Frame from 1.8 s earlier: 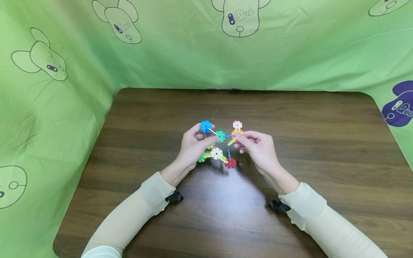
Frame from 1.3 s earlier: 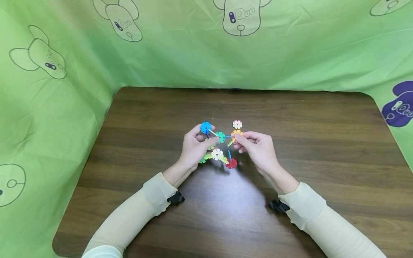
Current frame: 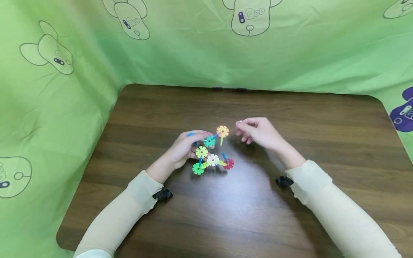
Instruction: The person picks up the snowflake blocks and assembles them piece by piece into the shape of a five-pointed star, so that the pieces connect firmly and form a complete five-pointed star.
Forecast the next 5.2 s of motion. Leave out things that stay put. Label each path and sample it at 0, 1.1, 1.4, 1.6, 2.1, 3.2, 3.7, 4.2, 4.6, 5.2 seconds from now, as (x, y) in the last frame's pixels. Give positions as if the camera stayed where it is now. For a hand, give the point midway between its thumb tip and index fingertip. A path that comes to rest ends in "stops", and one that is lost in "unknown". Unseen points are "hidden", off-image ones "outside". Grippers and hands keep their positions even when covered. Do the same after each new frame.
multicolored snowflake block star assembly: (211, 150) (209, 143) (214, 144) (221, 144) (230, 146) (232, 146) (233, 146) (233, 148) (232, 148) (197, 152)
white snowflake block: (240, 123) (245, 126) (245, 127) (243, 129) (241, 132) (241, 131) (242, 133) (240, 133) (238, 133) (201, 139)
left hand: (222, 135) (215, 128) (219, 128) (227, 126) (237, 128) (237, 127) (238, 126) (237, 127) (235, 128) (200, 131)
right hand: (247, 128) (257, 126) (258, 127) (257, 130) (254, 134) (253, 134) (254, 136) (252, 135) (250, 136) (242, 127)

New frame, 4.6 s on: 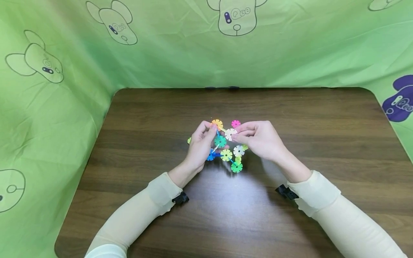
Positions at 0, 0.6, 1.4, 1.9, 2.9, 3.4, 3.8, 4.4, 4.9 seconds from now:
multicolored snowflake block star assembly: (225, 149) (191, 154) (169, 161) (171, 160) (213, 145) (217, 144) stops
white snowflake block: (231, 134) (195, 141) (173, 148) (174, 148) (216, 131) (219, 130) stops
yellow and orange snowflake block segment: (190, 140) (190, 141) (189, 142) (192, 143) (235, 123) (238, 123) (238, 123) (239, 125) (237, 127)
left hand: (228, 129) (193, 134) (173, 140) (176, 138) (215, 121) (220, 120) (221, 123) (221, 124) (228, 127)
right hand: (243, 136) (234, 127) (206, 137) (207, 136) (249, 126) (252, 126) (252, 126) (253, 128) (252, 131)

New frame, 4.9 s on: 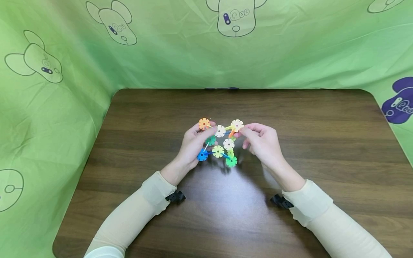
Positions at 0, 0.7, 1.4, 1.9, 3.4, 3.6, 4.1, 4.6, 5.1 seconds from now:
multicolored snowflake block star assembly: (219, 145) (220, 150) (224, 158) (215, 160) (221, 148) (222, 146) (223, 146) (225, 147) (230, 156)
white snowflake block: (220, 131) (221, 138) (222, 148) (210, 151) (214, 140) (216, 138) (218, 138) (221, 139) (223, 147)
yellow and orange snowflake block segment: (236, 127) (237, 133) (234, 139) (221, 140) (221, 125) (222, 124) (223, 123) (225, 123) (230, 132)
pink snowflake block: (234, 125) (234, 125) (234, 125) (235, 125) (238, 138) (235, 139) (233, 138) (234, 138) (237, 149)
left hand: (227, 127) (232, 140) (233, 137) (228, 138) (227, 126) (229, 125) (230, 124) (233, 125) (237, 134)
right hand: (251, 131) (249, 135) (246, 141) (250, 128) (247, 143) (245, 144) (241, 142) (240, 142) (257, 128)

